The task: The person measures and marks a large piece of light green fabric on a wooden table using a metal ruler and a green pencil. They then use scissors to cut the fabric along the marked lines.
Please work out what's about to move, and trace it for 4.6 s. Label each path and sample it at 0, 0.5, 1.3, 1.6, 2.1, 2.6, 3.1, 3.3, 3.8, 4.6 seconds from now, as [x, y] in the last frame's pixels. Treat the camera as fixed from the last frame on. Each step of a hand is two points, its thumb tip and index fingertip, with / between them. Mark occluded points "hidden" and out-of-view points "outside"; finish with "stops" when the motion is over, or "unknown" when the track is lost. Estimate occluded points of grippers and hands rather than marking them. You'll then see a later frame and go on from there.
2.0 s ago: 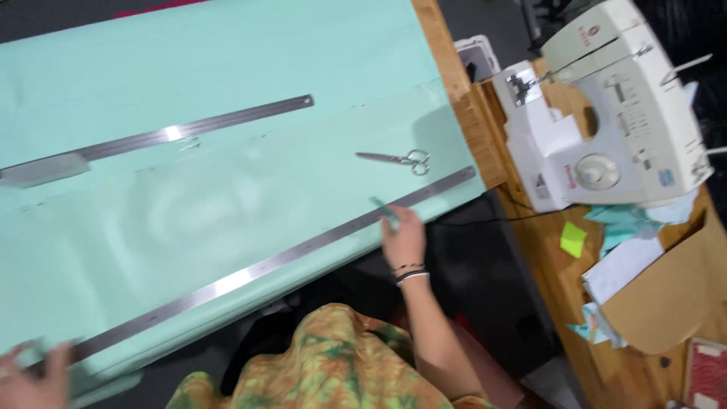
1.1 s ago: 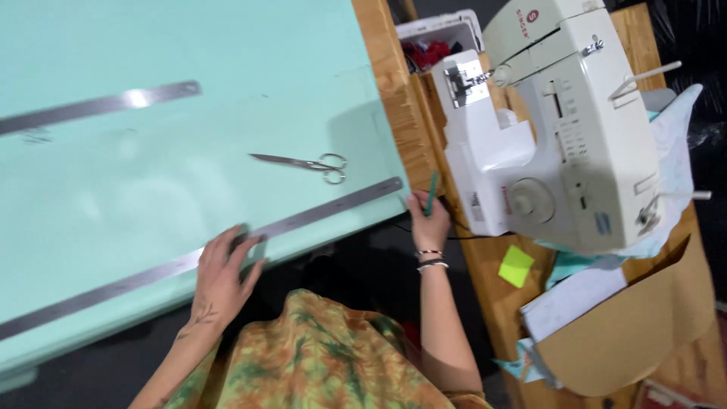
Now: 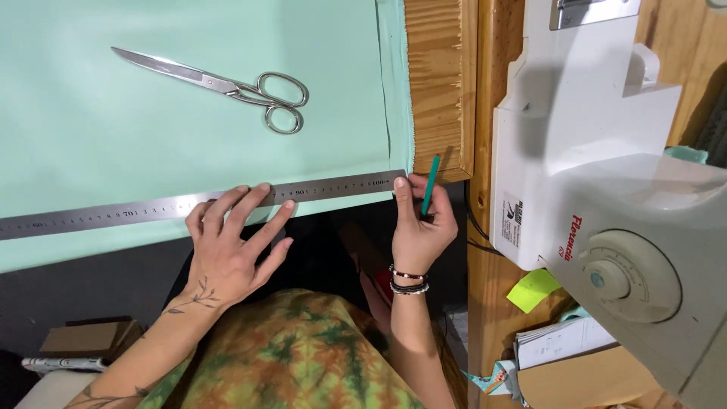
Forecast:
long metal ruler: [170, 207] [188, 198] [205, 202] [203, 206] [198, 204] [197, 203] [199, 203] stops
green pencil: [431, 186] [435, 176] [441, 173] [442, 173] [444, 176] [440, 174] [441, 173] [445, 167] [477, 172] [445, 158]
left hand: [289, 235]/[295, 205] [307, 243]/[311, 199] [310, 246]/[310, 195] [309, 249]/[310, 197] [310, 237]/[305, 196] [312, 241]/[306, 195] [341, 247]/[334, 189] [338, 246]/[339, 183] [302, 222]/[337, 180] [296, 213]/[337, 179]
right hand: [400, 178]/[412, 177] [416, 167]/[422, 166] [420, 164]/[422, 164] [419, 163]/[423, 164] [418, 165]/[420, 166] [418, 165]/[419, 168] [417, 164]/[418, 166] [417, 166]/[421, 166] [455, 170]/[438, 172] [391, 161]/[404, 158]

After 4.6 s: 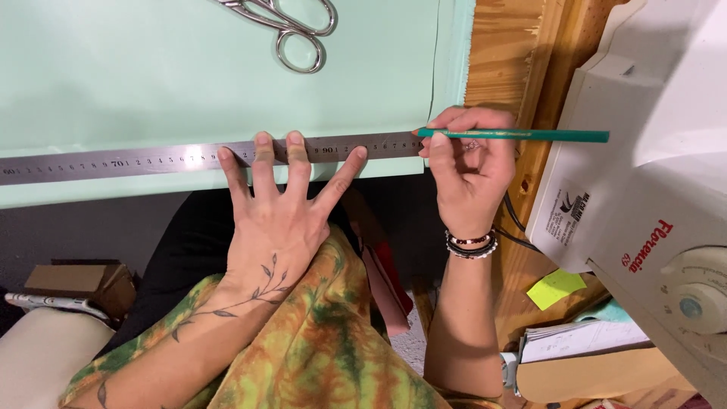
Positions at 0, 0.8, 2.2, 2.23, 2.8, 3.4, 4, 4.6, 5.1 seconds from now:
long metal ruler: [187, 158] [185, 156] [159, 158] [161, 159] [168, 158] [171, 157] [169, 156] [163, 158] [163, 157]
green pencil: [511, 134] [503, 135] [502, 114] [502, 115] [504, 116] [504, 115] [504, 115] [486, 130] [469, 142]
left hand: [304, 183]/[361, 147] [310, 180]/[362, 145] [285, 194]/[337, 145] [285, 196]/[337, 145] [283, 194]/[331, 143] [288, 197]/[330, 143] [291, 200]/[330, 143] [308, 200]/[337, 141] [291, 193]/[335, 140]
right hand: [438, 131]/[454, 129] [430, 131]/[446, 129] [432, 124]/[439, 122] [432, 125]/[440, 123] [434, 125]/[441, 122] [434, 124]/[442, 122] [435, 124]/[443, 121] [427, 127]/[429, 129] [423, 130]/[418, 134]

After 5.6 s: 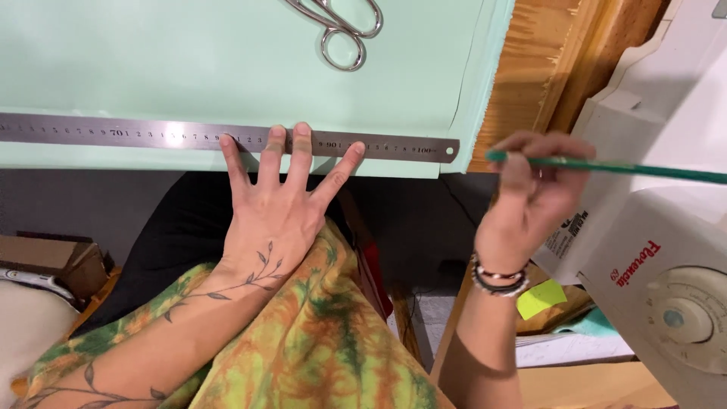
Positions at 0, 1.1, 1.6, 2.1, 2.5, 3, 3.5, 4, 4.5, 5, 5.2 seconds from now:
long metal ruler: [191, 136] outside outside outside outside outside outside outside outside outside hidden
green pencil: [602, 166] [463, 142] [17, 101] outside outside outside outside hidden hidden outside hidden
left hand: [301, 173]/[360, 139] outside outside outside outside outside outside outside outside outside outside
right hand: [506, 153]/[523, 151] [401, 156]/[440, 157] unknown

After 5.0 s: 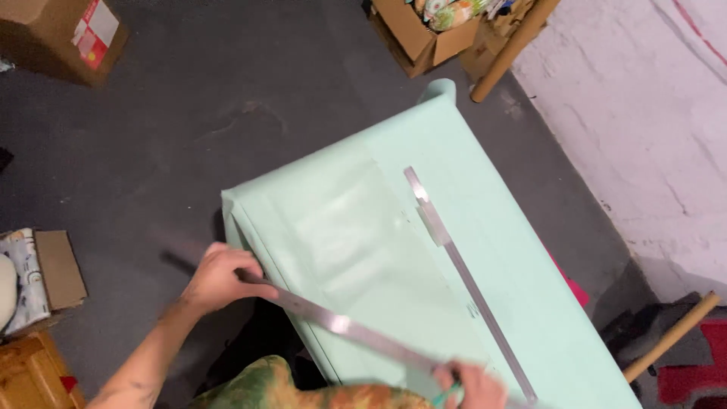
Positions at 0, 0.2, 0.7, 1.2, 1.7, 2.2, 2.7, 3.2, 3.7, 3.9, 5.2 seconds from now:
long metal ruler: [352, 331] [369, 231] [327, 160] [320, 170] [316, 174] [321, 172] [318, 170] [312, 174] [309, 178] [301, 179] [311, 167]
green pencil: [446, 395] [436, 255] [401, 134] [417, 142] [421, 144] [426, 144] [424, 143] [423, 142] [425, 142] [420, 142] [251, 162]
left hand: [275, 295]/[255, 285] [230, 238]/[217, 243] [234, 212]/[221, 225] [232, 214]/[225, 220] [232, 211]/[224, 210] [234, 202]/[225, 210] [232, 198]/[222, 208] [309, 213]/[282, 179] [311, 213]/[285, 181] [312, 213]/[286, 179] [316, 217]/[298, 192]
right hand: [445, 372]/[447, 369] [440, 223]/[450, 228] [396, 115]/[410, 109] [421, 125]/[433, 113] [424, 133]/[431, 116] [422, 130]/[435, 117] [421, 128]/[434, 116] [419, 129]/[433, 115] [423, 130]/[431, 115] [418, 125]/[431, 113] [235, 174]/[244, 170]

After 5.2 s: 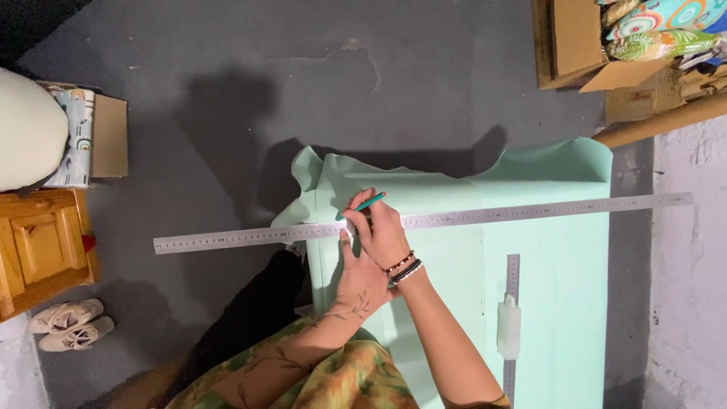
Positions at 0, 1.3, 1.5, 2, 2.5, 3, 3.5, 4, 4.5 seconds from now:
long metal ruler: [420, 220] [417, 223] [410, 224] [420, 225] [428, 227] [426, 229] [424, 229] [422, 231] [443, 224]
green pencil: [365, 204] [589, 188] [570, 199] [578, 202] [680, 234] [641, 200] [594, 195] [537, 200] [527, 211]
left hand: [401, 283]/[391, 239] [405, 281]/[406, 232] [412, 285]/[407, 234] [523, 257]/[537, 231] [538, 277]/[552, 229] [532, 277]/[549, 232] [536, 280]/[548, 233] [489, 247]/[500, 230] [507, 209]/[516, 213]
right hand: [342, 213]/[351, 209] [570, 199]/[559, 212] [537, 214]/[557, 222] [558, 228]/[568, 224] [652, 228]/[629, 227] [632, 195]/[636, 200] [584, 195]/[589, 195] [515, 200]/[520, 201] [511, 206]/[515, 204]

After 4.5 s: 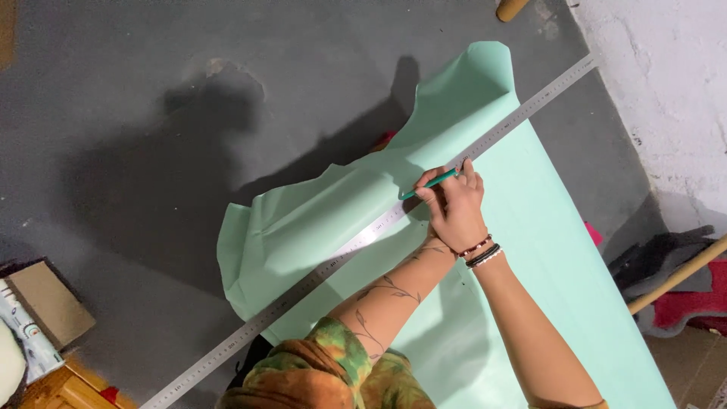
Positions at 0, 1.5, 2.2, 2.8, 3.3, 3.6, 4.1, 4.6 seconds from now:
long metal ruler: [366, 236] [370, 230] [376, 227] [371, 225] [404, 365] outside outside outside
green pencil: [429, 184] [541, 98] [608, 164] [489, 311] outside outside outside outside
left hand: [415, 185]/[426, 183] [472, 226]/[472, 173] [475, 222]/[474, 173] [265, 334]/[221, 290] outside outside outside outside
right hand: [412, 189]/[416, 182] [531, 99]/[536, 100] [611, 153]/[597, 162] [484, 307]/[476, 306] outside/[524, 391] outside outside outside

